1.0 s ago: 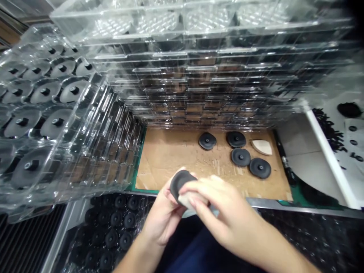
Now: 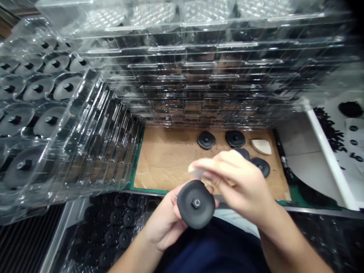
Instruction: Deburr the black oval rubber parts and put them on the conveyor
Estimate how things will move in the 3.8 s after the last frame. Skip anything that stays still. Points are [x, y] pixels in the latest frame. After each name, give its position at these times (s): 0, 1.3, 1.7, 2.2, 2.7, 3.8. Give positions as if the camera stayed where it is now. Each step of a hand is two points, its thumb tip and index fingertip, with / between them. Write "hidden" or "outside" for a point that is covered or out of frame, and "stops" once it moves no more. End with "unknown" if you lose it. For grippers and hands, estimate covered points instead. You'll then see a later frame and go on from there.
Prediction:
black oval rubber part: [196, 204] [186, 196] [181, 191] [175, 201] [186, 217] [188, 220]
cream triangular sponge pad: [197, 172] [189, 173] [204, 180] [195, 189] [176, 207] hidden
left hand: [194, 210]/[203, 187] [186, 207]/[187, 177] [176, 203]/[180, 170] [187, 199]/[190, 179] [197, 209]/[199, 183] [181, 226]/[201, 186]
right hand: [210, 176]/[192, 175] [199, 178]/[181, 178] [205, 180]/[198, 174] [185, 196]/[170, 185] [192, 204]/[175, 211] [193, 226]/[169, 221]

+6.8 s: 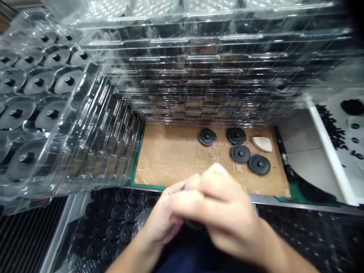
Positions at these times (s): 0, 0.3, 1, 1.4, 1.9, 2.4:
black oval rubber part: hidden [190, 202] [181, 183] [181, 190] [177, 196] [176, 200]
cream triangular sponge pad: hidden hidden [170, 196] [192, 207] [208, 193] [200, 176]
right hand: [196, 197]/[173, 200] [198, 184]/[177, 187] [187, 202]/[170, 192] [199, 209]/[182, 204] [207, 188]/[201, 183] [204, 176]/[201, 166]

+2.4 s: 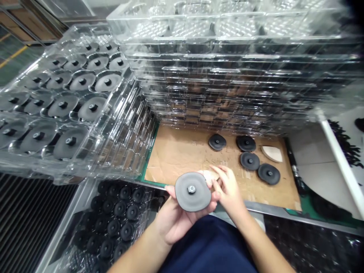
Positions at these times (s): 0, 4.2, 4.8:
black oval rubber part: [192, 191] [294, 10] [294, 10]
cream triangular sponge pad: [209, 177] [213, 171] [205, 174]
left hand: [173, 184]/[203, 180] [234, 217]/[240, 189] [169, 178]/[179, 163]
right hand: [213, 178]/[210, 168] [250, 205]/[220, 186] [201, 174]/[196, 169]

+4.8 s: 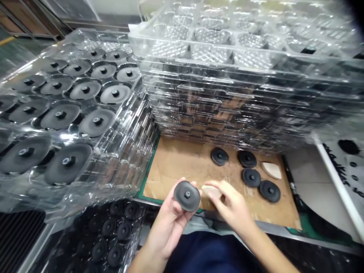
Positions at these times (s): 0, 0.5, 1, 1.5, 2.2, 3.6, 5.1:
black oval rubber part: [187, 196] [197, 203] [206, 211] [215, 221] [201, 190] [220, 205] [211, 207]
cream triangular sponge pad: [212, 193] [189, 219] [220, 202] [208, 192] [216, 186] [235, 219] [219, 204]
left hand: [179, 202]/[185, 181] [198, 223]/[199, 189] unknown
right hand: [208, 194]/[202, 187] [205, 224]/[189, 212] [225, 213]/[202, 208] [227, 199]/[205, 193] [217, 189]/[214, 181] [239, 221]/[226, 219] [221, 206]/[207, 201]

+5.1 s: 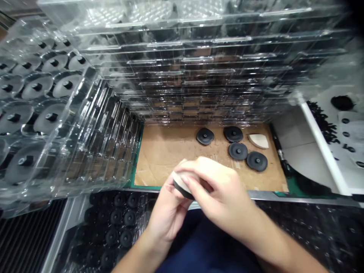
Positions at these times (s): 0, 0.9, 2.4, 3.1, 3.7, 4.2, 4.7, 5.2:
black oval rubber part: [185, 187] [193, 198] [190, 206] [181, 188] [185, 183] [192, 206] [200, 202] [199, 199]
cream triangular sponge pad: [181, 182] [210, 160] hidden hidden hidden [186, 178] [240, 178] [200, 186]
left hand: [185, 181]/[182, 162] [185, 200]/[198, 177] [183, 204]/[191, 174] [179, 210]/[178, 167] [183, 204]/[187, 173] [178, 218]/[198, 181] [185, 208]/[207, 180] [190, 205]/[205, 177]
right hand: [185, 184]/[173, 181] [210, 163]/[201, 152] [198, 195]/[174, 198] [201, 182]/[195, 180] [185, 207]/[168, 200] [202, 180]/[184, 185] [236, 180]/[227, 168] [216, 197]/[195, 191]

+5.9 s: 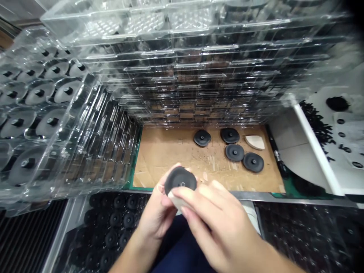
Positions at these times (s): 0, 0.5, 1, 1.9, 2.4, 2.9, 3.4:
black oval rubber part: [180, 185] [187, 191] [185, 205] [179, 183] [173, 190] [189, 188] [199, 216]
cream triangular sponge pad: [179, 202] [202, 188] [195, 192] [182, 197] [210, 172] stops
left hand: [186, 193]/[183, 167] [175, 209]/[187, 168] [178, 198]/[196, 179] [178, 191]/[180, 165] [150, 192]/[179, 168] [181, 215]/[167, 161] [209, 239]/[177, 169]
right hand: [186, 204]/[170, 193] [211, 192]/[197, 181] [182, 188]/[164, 190] [187, 201]/[173, 197] [212, 176]/[205, 168] [210, 190]/[202, 187] [212, 230]/[204, 215]

